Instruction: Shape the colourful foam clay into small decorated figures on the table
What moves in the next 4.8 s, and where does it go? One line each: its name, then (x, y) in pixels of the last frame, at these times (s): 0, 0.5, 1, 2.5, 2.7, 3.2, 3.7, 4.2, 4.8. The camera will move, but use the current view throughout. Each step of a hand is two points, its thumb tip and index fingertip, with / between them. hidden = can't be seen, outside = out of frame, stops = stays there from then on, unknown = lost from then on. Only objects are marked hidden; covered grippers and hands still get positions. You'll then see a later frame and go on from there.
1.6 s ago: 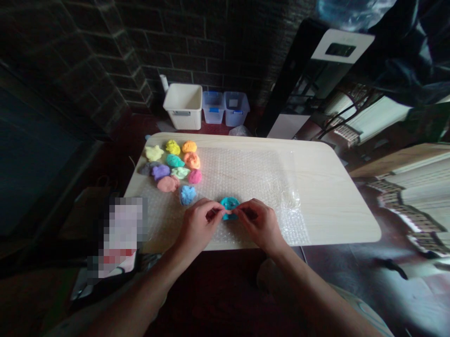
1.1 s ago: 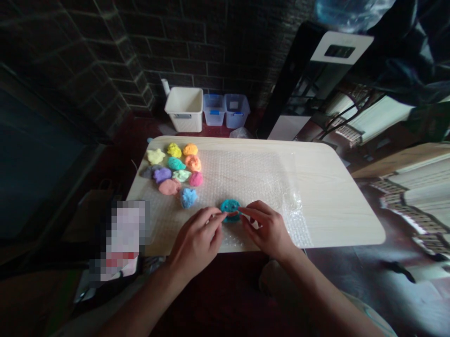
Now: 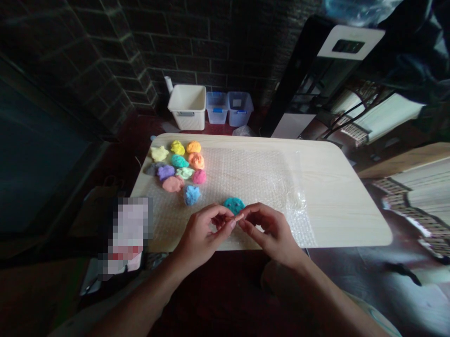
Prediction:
left hand: (235, 220)/(235, 221) (237, 225)/(237, 223) (238, 223)/(238, 223) (240, 225)/(239, 229) (239, 225)/(238, 227) (240, 229)/(238, 226) (239, 228)/(237, 227) stops
right hand: (241, 222)/(240, 218) (240, 227)/(239, 223) (243, 229)/(241, 226) (240, 229)/(238, 228) (240, 228)/(238, 225) (241, 229)/(239, 227) (240, 231)/(238, 227) (241, 229)/(237, 227) (242, 228)/(240, 225)

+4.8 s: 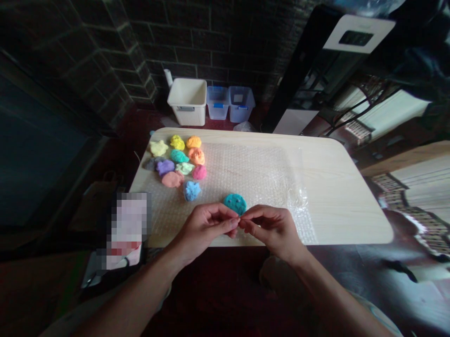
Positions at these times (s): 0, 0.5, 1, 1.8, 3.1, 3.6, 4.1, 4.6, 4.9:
left hand: (240, 221)/(239, 223) (240, 223)/(240, 222) (241, 224)/(240, 222) (241, 220)/(240, 220) (241, 220)/(236, 216) (240, 219)/(238, 214) stops
right hand: (243, 225)/(241, 222) (243, 225)/(242, 226) (244, 222)/(241, 227) (243, 221)/(243, 216) (240, 224)/(240, 216) (242, 221)/(239, 213) (243, 221)/(242, 209) (241, 220)/(241, 217) (241, 221)/(242, 216)

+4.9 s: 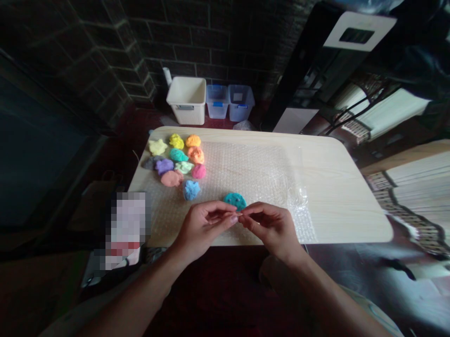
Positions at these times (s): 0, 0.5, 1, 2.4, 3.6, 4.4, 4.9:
right hand: (241, 221)/(242, 216) (238, 226)/(239, 219) (239, 225)/(241, 220) (240, 224)/(239, 221) (234, 230)/(242, 224) (239, 224)/(238, 222) (241, 224)/(241, 215)

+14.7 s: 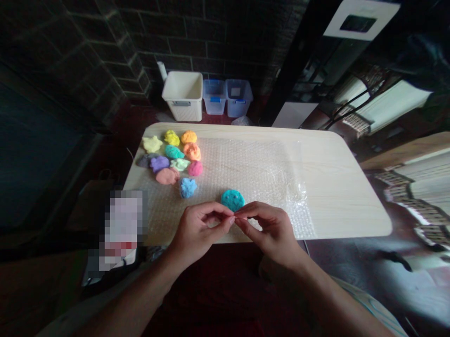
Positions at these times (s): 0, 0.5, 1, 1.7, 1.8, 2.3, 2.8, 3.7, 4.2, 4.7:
small salmon-pink clay strip: (234, 215) (236, 215) (240, 215) (238, 212) (237, 212) (236, 213) (237, 214) (231, 204) stops
left hand: (235, 219)/(235, 218) (235, 217)/(236, 214) (237, 218)/(238, 217) (234, 215)/(235, 210) (232, 213)/(234, 210) (233, 209)/(234, 212) (234, 217)/(234, 217) (222, 207)/(224, 207) (222, 207)/(225, 207) (224, 208)/(232, 206)
right hand: (238, 222)/(235, 222) (239, 220)/(236, 218) (237, 223)/(237, 213) (240, 219)/(241, 214) (241, 218)/(240, 212) (244, 214)/(241, 215) (243, 216)/(241, 216) (238, 204)/(239, 205) stops

